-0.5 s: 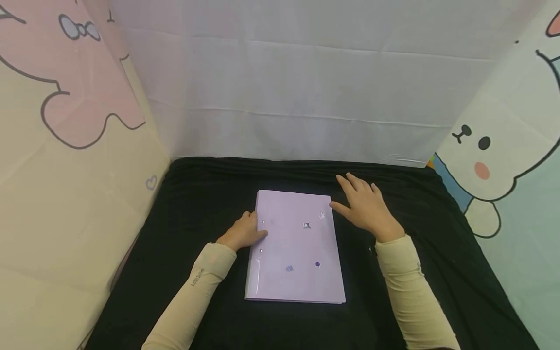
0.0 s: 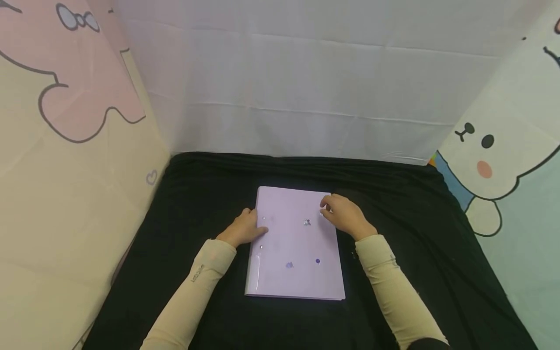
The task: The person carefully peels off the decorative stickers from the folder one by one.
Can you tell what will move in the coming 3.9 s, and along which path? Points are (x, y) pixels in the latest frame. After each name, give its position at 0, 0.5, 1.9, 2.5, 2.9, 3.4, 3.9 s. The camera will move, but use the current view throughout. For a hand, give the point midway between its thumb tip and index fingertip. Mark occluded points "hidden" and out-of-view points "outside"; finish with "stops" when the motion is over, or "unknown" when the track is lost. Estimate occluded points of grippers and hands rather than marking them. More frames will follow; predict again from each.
dark-eared cartoon character sticker: (307, 222) (307, 222) (359, 222) (360, 221) hidden hidden hidden
right hand: (321, 210) (310, 220) (363, 222) (365, 221) (353, 214) (328, 207) (322, 210)

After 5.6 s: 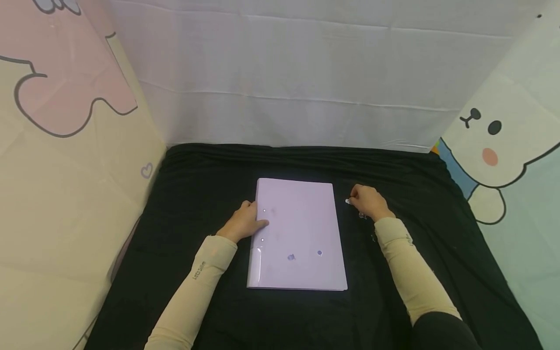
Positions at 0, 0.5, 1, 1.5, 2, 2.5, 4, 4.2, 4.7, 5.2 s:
right hand: (351, 198) (329, 205) (300, 231) (289, 255) (290, 258) (290, 258) (289, 257) (290, 254) (319, 233) (355, 229)

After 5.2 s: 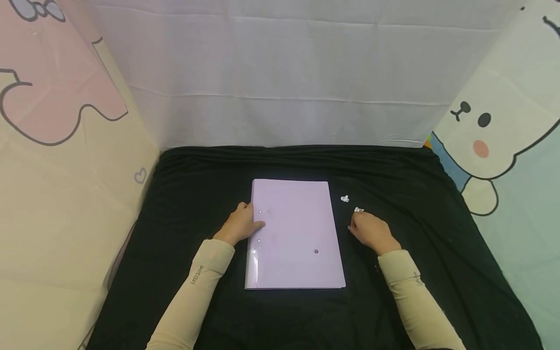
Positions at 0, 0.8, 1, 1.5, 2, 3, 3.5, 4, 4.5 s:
right hand: (351, 227) (340, 228) (329, 232) (315, 251) stops

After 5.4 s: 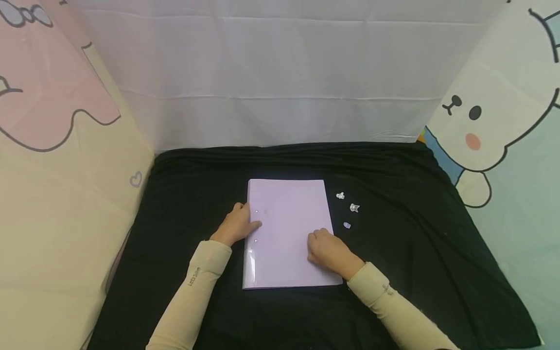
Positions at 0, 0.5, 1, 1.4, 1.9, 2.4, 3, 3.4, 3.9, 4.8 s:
lilac folder: (290, 232) (290, 232) (290, 232) (290, 232) (290, 232) (290, 232) (291, 226) (292, 223) (281, 217) (278, 213)
left hand: (254, 213) (253, 213) (254, 213) (254, 212) (252, 213) (249, 214) (253, 205) (257, 196) (252, 184) (255, 178)
right hand: (313, 248) (342, 229) (367, 224) (364, 219) (333, 212) (320, 223) (320, 225) (320, 224) (312, 210) (248, 227)

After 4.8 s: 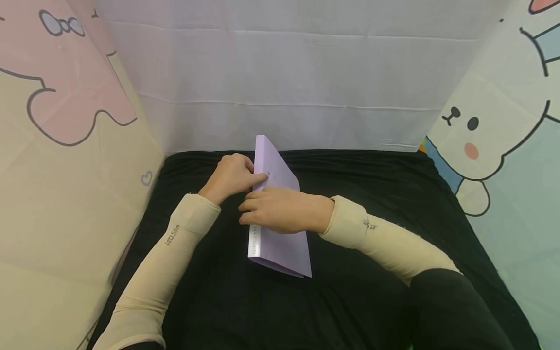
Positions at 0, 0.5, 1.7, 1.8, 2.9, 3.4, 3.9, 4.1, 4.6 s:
lilac folder: (280, 210) (283, 208) (293, 197) (294, 195) (284, 198) (286, 215) (287, 220) stops
small pink and white sticker: hidden hidden hidden hidden (270, 173) (272, 189) (274, 195) stops
left hand: (260, 177) (264, 171) (283, 241) (281, 240) (238, 214) (243, 230) (247, 240) (245, 240) (246, 224)
right hand: (252, 221) (265, 217) (294, 184) (298, 182) (331, 212) (327, 228) (325, 234) (329, 234) (324, 224)

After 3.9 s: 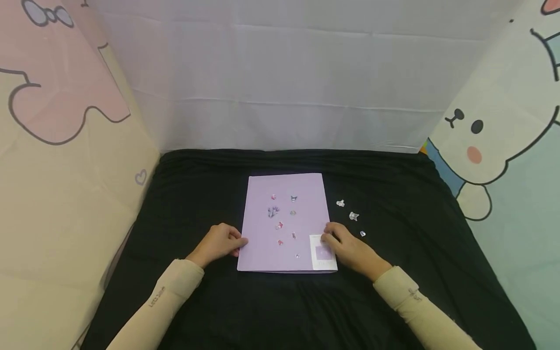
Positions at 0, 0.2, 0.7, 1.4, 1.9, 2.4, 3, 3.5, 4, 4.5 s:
small pink and white sticker: (273, 196) (273, 199) (273, 199) (273, 199) hidden hidden (232, 204) (211, 206) stops
left hand: (244, 243) (243, 243) (243, 226) (258, 199) (273, 197) (270, 197) (228, 203) (205, 207) (205, 206) (230, 199)
right hand: (326, 239) (329, 238) (324, 228) (316, 223) stops

